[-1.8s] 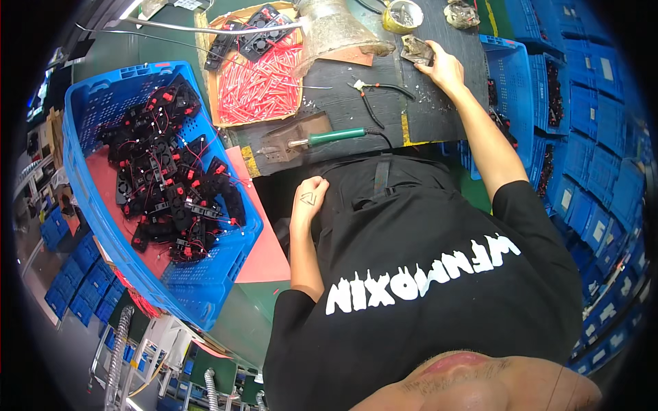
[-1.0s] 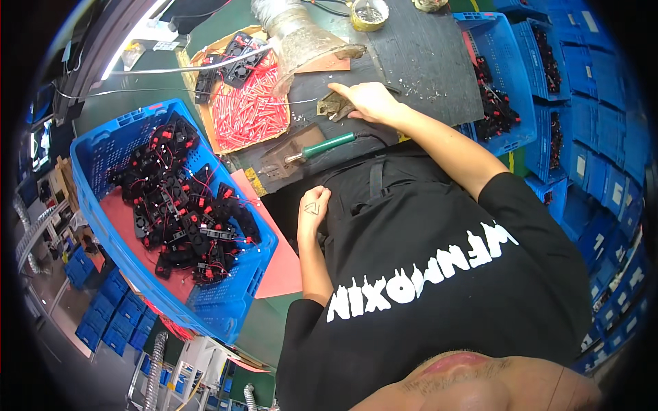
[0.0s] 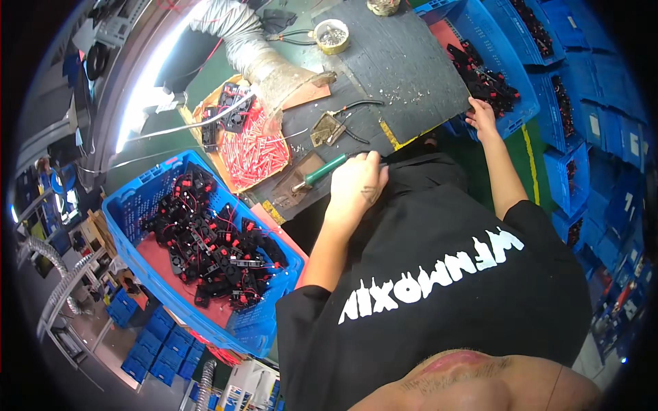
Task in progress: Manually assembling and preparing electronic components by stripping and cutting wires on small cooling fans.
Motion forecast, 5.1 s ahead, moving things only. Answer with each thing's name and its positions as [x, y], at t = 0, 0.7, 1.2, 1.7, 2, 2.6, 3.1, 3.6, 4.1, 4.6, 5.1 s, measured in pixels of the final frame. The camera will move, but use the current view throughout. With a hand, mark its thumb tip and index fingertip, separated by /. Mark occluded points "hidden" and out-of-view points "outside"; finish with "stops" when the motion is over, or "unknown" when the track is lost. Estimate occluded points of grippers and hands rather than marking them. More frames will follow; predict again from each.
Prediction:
dark gray work mat: [401, 72] [408, 71] [409, 74] [411, 75] [412, 73] [413, 78] [409, 73] [414, 79] [419, 84] [425, 87] [422, 89]
round yellow cup: [331, 36] [331, 36] [331, 36] [331, 36] [331, 36] [331, 36] [338, 41] [332, 40] [321, 32] [316, 26] [316, 26]
brown crusty round holder: [383, 5] [383, 5] [383, 5] [383, 5] [383, 5] [383, 5] [383, 5] [383, 5] [383, 5] [398, 19] [363, 10]
left hand: [385, 168]/[374, 164] [409, 149]/[395, 141] [400, 145]/[386, 143] [399, 138]/[393, 133] [396, 133]/[394, 134] [402, 124]/[392, 126] [334, 36]/[328, 30] [323, 30]/[317, 28] [323, 36]/[303, 17] [392, 39]/[388, 1] [361, 25]/outside
right hand: [467, 95]/[470, 99] [454, 103]/[456, 104] [445, 105]/[449, 112] [447, 104]/[454, 114] [448, 106]/[456, 118] [446, 112]/[449, 116] [439, 112]/[440, 115] [451, 120]/[451, 123] [458, 129]/[457, 131] [455, 135]/[452, 131] [460, 139]/[456, 137]

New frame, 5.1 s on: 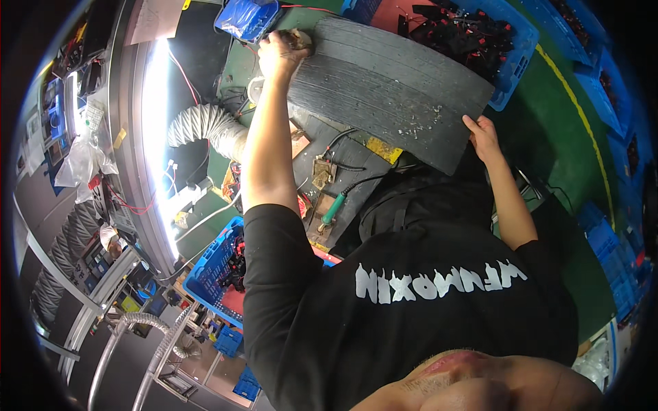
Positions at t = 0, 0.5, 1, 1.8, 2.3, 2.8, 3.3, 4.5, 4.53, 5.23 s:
dark gray work mat: [393, 90] [412, 92] [416, 75] [364, 70] [362, 67] [349, 71] [349, 70] [349, 76] stops
brown crusty round holder: [296, 42] [285, 45] [271, 57] hidden hidden hidden hidden hidden hidden hidden
left hand: [308, 53]/[277, 32] [300, 57]/[265, 37] [317, 118]/[301, 114] [396, 134]/[402, 146] [379, 134]/[379, 144] [364, 120]/[352, 136] [354, 116]/[345, 121] [350, 117]/[342, 118] [349, 118]/[341, 118] [353, 123]/[355, 119]
right hand: [464, 116]/[459, 115] [489, 122]/[484, 117] [507, 108]/[504, 103] [471, 89]/[482, 97] [459, 88]/[469, 94] [447, 86]/[450, 86] [447, 93]/[447, 92] [445, 100]/[446, 100] [446, 100]/[446, 100] [451, 96]/[446, 86]

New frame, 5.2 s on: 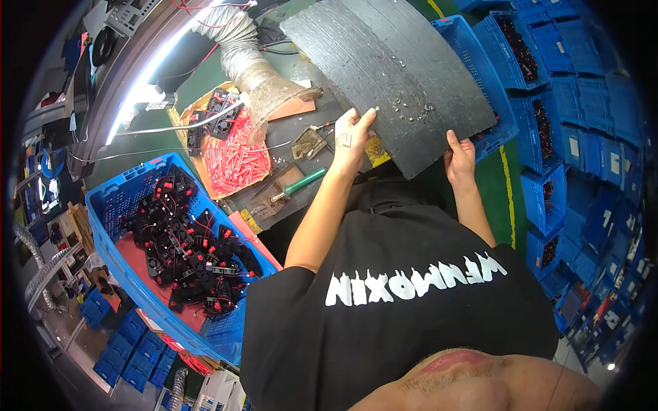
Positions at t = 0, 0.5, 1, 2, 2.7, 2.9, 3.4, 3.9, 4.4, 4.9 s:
dark gray work mat: [391, 78] [391, 78] [393, 79] [392, 76] [389, 74] [384, 78] [375, 81] [374, 83] [370, 85] [384, 82]
left hand: [374, 109]/[374, 108] [376, 114]/[377, 109] [379, 114]/[380, 110] [375, 96]/[373, 99] [374, 97]/[373, 97] [380, 110]/[380, 102] [382, 121]/[362, 100] [376, 108]/[355, 99] [376, 116]/[365, 103] [396, 123]/[384, 104]
right hand: [449, 132]/[448, 124] [451, 133]/[449, 124] [453, 132]/[451, 125] [432, 141]/[431, 145] [427, 143]/[425, 145] [431, 140]/[429, 140] [431, 138]/[432, 151] [428, 141]/[426, 138] [427, 143]/[422, 144] [435, 144]/[442, 160]

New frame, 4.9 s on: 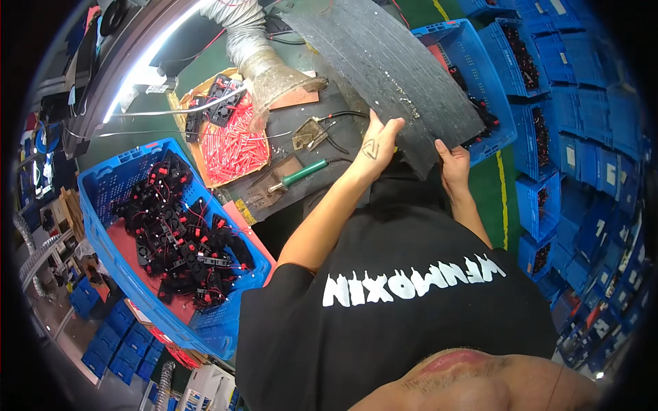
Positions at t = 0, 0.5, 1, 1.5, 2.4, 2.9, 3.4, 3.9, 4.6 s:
dark gray work mat: [391, 77] [428, 75] [405, 66] [407, 52] [412, 56] [414, 57] [411, 56] [413, 74] [416, 70]
left hand: [402, 117]/[390, 99] [431, 137]/[435, 105] [410, 106]/[408, 95] [378, 74]/[384, 91] [374, 86]/[328, 63] [364, 82]/[353, 82] [363, 82]/[352, 81] [347, 93]/[341, 91] [413, 102]/[416, 94]
right hand: [437, 142]/[443, 159] [487, 138]/[491, 144] [482, 118]/[482, 122] [483, 105]/[479, 109] [485, 96]/[479, 97] [485, 86]/[475, 81] [470, 84]/[461, 82] [479, 94]/[469, 91] [472, 94]/[463, 91]

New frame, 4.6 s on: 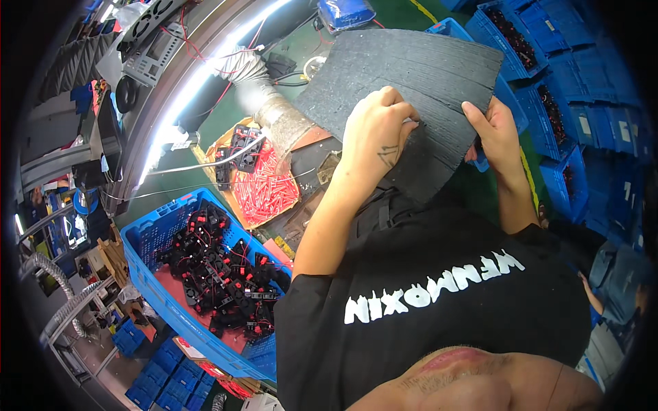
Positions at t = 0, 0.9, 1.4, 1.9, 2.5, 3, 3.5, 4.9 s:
dark gray work mat: [409, 92] [410, 94] [410, 97] [409, 98] [415, 103] [409, 103] [408, 105] [437, 120]
left hand: [414, 124]/[414, 116] [415, 124]/[411, 119] [421, 132]/[416, 125] [420, 140]/[417, 132] [345, 83]/[349, 70] [378, 136]/[373, 130] [380, 140]/[373, 137] [427, 154]/[423, 150]
right hand: [464, 102]/[457, 100] [465, 106]/[456, 102] [466, 108]/[457, 104] [469, 107]/[459, 103] [474, 107]/[465, 106] [474, 110]/[465, 105] [473, 119]/[464, 112] [491, 153]/[495, 164]

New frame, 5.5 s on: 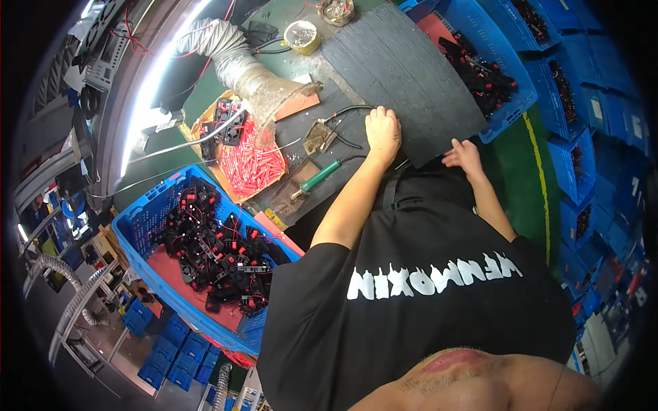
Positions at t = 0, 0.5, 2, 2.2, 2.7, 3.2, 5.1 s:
dark gray work mat: [406, 84] [392, 78] [394, 89] stops
black-handled cutting pliers: [343, 122] [343, 122] [431, 114] [418, 122] [412, 125] [410, 126] [391, 117]
left hand: [396, 121]/[392, 118] [400, 125]/[396, 117] [417, 171]/[409, 143] [416, 171]/[407, 143] [415, 170]/[407, 144] [416, 167]/[407, 143] [315, 349]/[343, 341]
right hand: [454, 136]/[456, 149] [374, 104]/[377, 98] [434, 113]/[431, 118] [428, 136]/[430, 113] [426, 142]/[429, 120] [421, 145]/[428, 128] [409, 125]/[399, 102]

